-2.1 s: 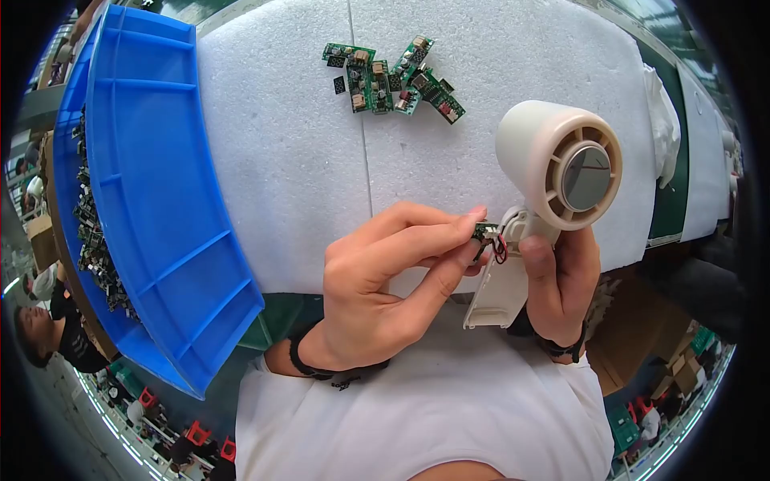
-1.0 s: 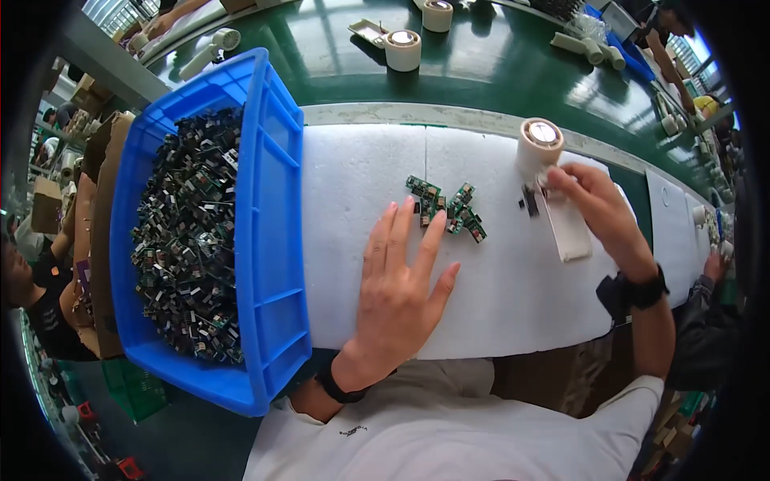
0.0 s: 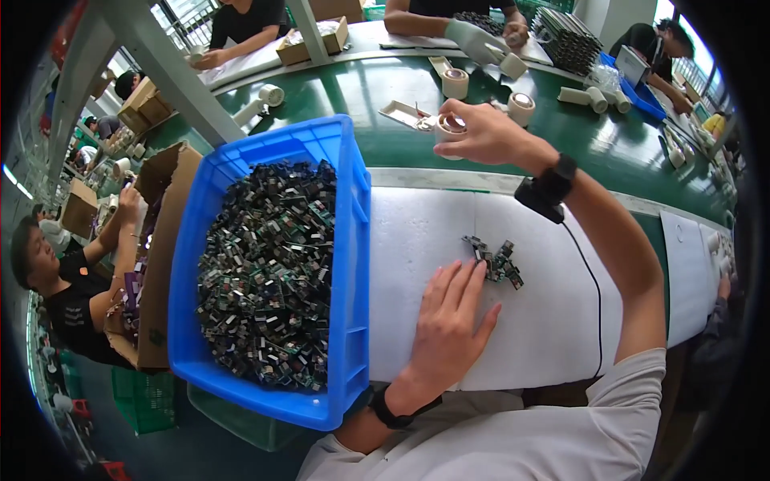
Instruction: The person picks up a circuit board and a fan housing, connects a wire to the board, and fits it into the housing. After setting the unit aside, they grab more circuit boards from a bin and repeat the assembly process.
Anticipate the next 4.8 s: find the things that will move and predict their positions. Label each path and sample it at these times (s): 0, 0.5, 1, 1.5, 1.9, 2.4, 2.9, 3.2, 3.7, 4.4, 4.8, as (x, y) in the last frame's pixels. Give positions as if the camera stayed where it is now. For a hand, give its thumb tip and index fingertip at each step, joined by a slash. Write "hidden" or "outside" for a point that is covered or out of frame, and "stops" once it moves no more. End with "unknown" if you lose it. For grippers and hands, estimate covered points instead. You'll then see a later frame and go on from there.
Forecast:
cream handheld fan housing: (436, 124) (557, 336) (553, 316) (556, 318) (559, 321) (558, 321) (557, 324) stops
small green circuit board: (482, 263) (485, 286) (491, 309) (522, 356) (525, 371) (522, 327) (541, 324) (530, 320) (530, 324) (541, 331) (544, 333)
left hand: (491, 304)/(484, 269) (474, 311)/(471, 289) (467, 318)/(479, 293) (485, 363)/(518, 355) (481, 381)/(515, 374) (500, 347)/(513, 320) (516, 336)/(533, 315) (509, 336)/(523, 313) (510, 339)/(520, 316) (508, 343)/(530, 323) (513, 344)/(537, 324)
right hand: (437, 150)/(446, 120) (580, 359)/(575, 325) (561, 346)/(562, 303) (533, 342)/(534, 321) (536, 337)/(544, 325) (537, 339)/(538, 325) (539, 338)/(541, 328) (535, 341)/(538, 324) (532, 340)/(540, 332) (539, 346)/(546, 337) (538, 347)/(543, 338)

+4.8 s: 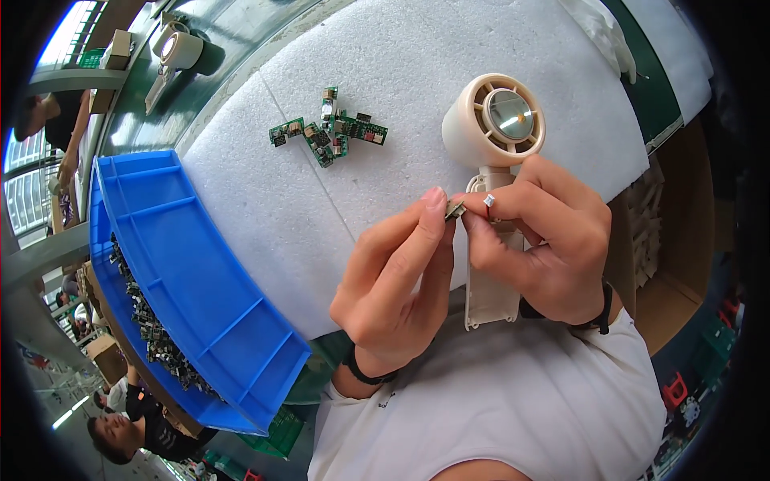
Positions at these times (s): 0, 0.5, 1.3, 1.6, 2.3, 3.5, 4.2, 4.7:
cream handheld fan housing: (494, 176) (492, 175) (494, 177) (489, 177) (494, 181) outside (202, 17) (202, 17)
small green circuit board: (455, 210) (459, 206) (453, 206) (455, 207) (469, 220) outside (191, 6) (191, 6)
small green circuit board: (319, 144) (319, 144) (319, 144) (319, 144) (319, 144) (340, 150) (359, 184) (369, 203)
left hand: (438, 225)/(442, 193) (428, 219)/(432, 185) (442, 232)/(443, 186) (440, 232)/(442, 196) (443, 233)/(450, 207) (385, 188)/(353, 152) (401, 213)/(386, 201) (400, 219)/(380, 209)
right hand: (479, 215)/(474, 204) (483, 220)/(480, 206) (507, 234)/(482, 214) (499, 205)/(481, 187) (481, 225)/(468, 211) outside outside outside

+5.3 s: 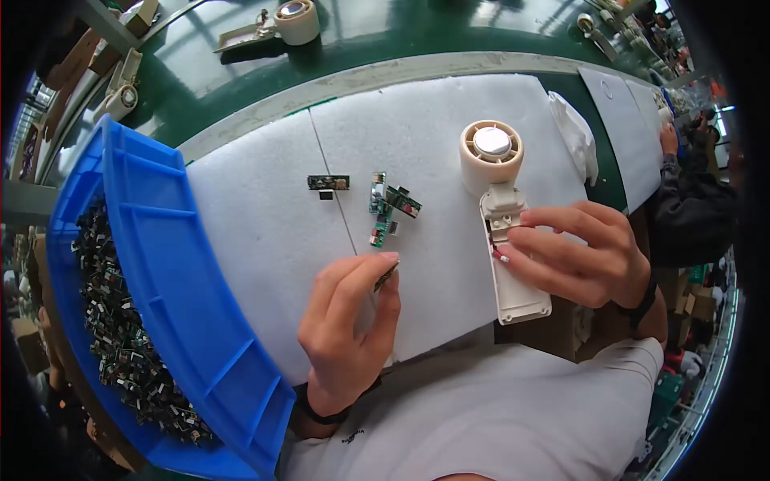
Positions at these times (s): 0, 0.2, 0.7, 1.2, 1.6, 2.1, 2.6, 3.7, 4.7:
cream handheld fan housing: (503, 207) (490, 252) (483, 253) (487, 253) (485, 256) (484, 261) (494, 262) stops
small green circuit board: (386, 275) (428, 295) (438, 300) (447, 304) (454, 307) (463, 288) (476, 290) (465, 294) hidden
left hand: (389, 280)/(390, 254) (421, 304)/(431, 285) (460, 349)/(483, 339) (461, 352)/(483, 337) (441, 324)/(451, 301) (438, 303)/(436, 270) (438, 308)/(453, 280) (432, 313)/(447, 284) unknown
right hand: (531, 258)/(513, 255) (503, 301)/(490, 301) (491, 297)/(464, 283) (464, 289)/(465, 268) (469, 287)/(464, 277) (466, 289)/(468, 286) (474, 295)/(475, 287) (474, 303)/(475, 290) (480, 309)/(480, 305)

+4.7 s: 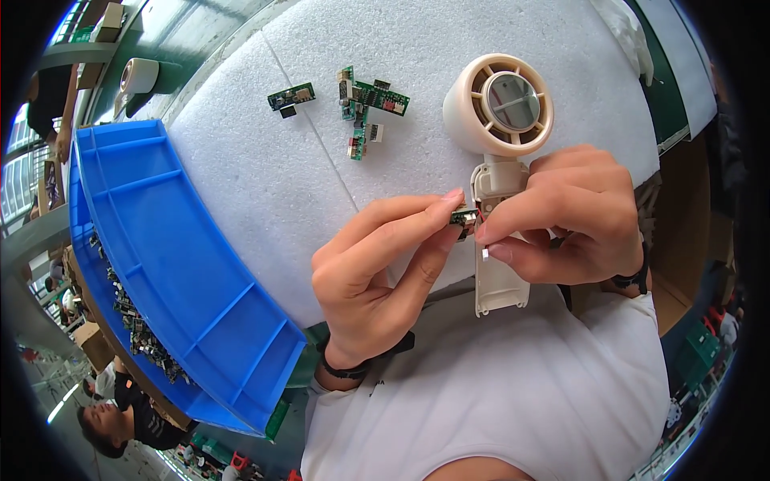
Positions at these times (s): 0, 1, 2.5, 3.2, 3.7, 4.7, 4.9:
cream handheld fan housing: (500, 172) (493, 175) (516, 168) outside stops
cream handheld fan housing: hidden hidden hidden hidden outside (507, 115) (504, 121)
small green circuit board: hidden (459, 229) (366, 390) hidden hidden hidden hidden
small green circuit board: (359, 141) (359, 141) (369, 126) (402, 173) (393, 157) (408, 214) (460, 258)
right hand: (502, 235)/(496, 232) (500, 209)/(485, 202) (526, 130)/(454, 63) unknown

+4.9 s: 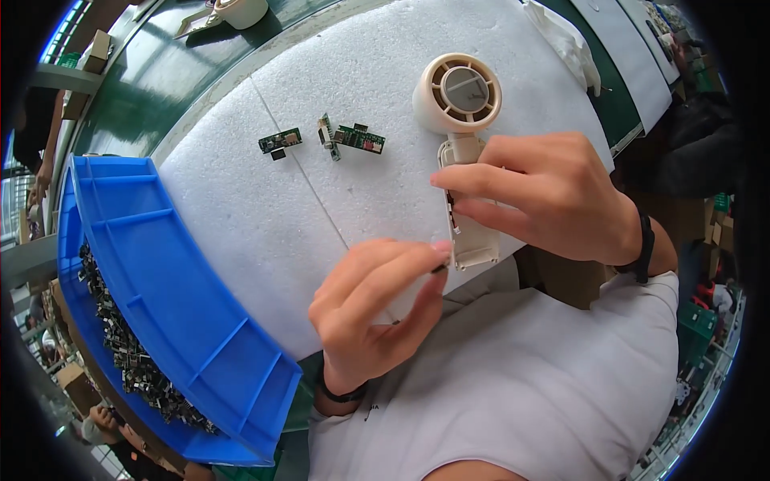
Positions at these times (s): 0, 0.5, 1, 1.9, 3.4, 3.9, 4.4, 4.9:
cream handheld fan housing: (464, 147) (464, 150) (469, 165) (463, 189) (451, 186) (447, 185) stops
small green circuit board: (439, 263) (453, 258) (412, 221) (434, 238) (416, 222) (418, 222) (425, 224) (423, 228)
left hand: (428, 272)/(424, 239) (438, 272)/(450, 238) (407, 243)/(394, 208) (418, 262)/(423, 224) (405, 246)/(403, 208) (404, 249)/(403, 210) (410, 248)/(408, 212) (402, 250)/(411, 221)
right hand: (476, 204)/(472, 186) (451, 198)/(439, 172) (470, 207)/(460, 199) (458, 244)/(452, 226) (454, 266)/(439, 251) (464, 210)/(448, 202) (462, 214)/(451, 207) (447, 240)/(437, 226)

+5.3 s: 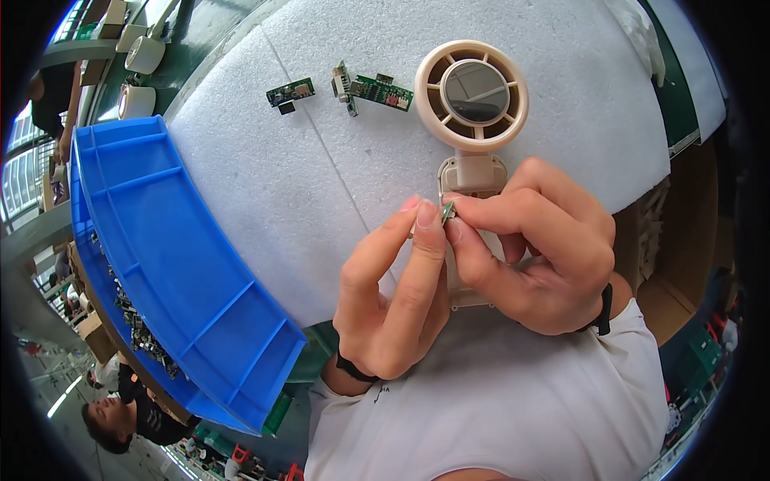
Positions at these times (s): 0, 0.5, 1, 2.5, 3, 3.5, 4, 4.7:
cream handheld fan housing: (474, 164) (491, 162) (504, 156) (513, 149) (520, 147) (570, 109) (589, 103) (588, 130)
small green circuit board: (448, 213) (435, 211) (457, 190) (486, 182) (492, 181) (556, 133) (579, 96) (568, 188)
left hand: (419, 228)/(431, 209) (431, 236)/(417, 187) (450, 221)/(441, 174) (474, 213)/(469, 170) (477, 215)/(473, 171) (546, 282)/(550, 250) (535, 318)/(489, 339) (503, 255)/(475, 277)
right hand: (459, 229)/(455, 209) (491, 194)/(485, 136) (500, 188)/(485, 125) (524, 168)/(494, 122) (529, 167)/(505, 120) (603, 105)/(551, 122) (620, 116)/(560, 79) (636, 214)/(609, 217)

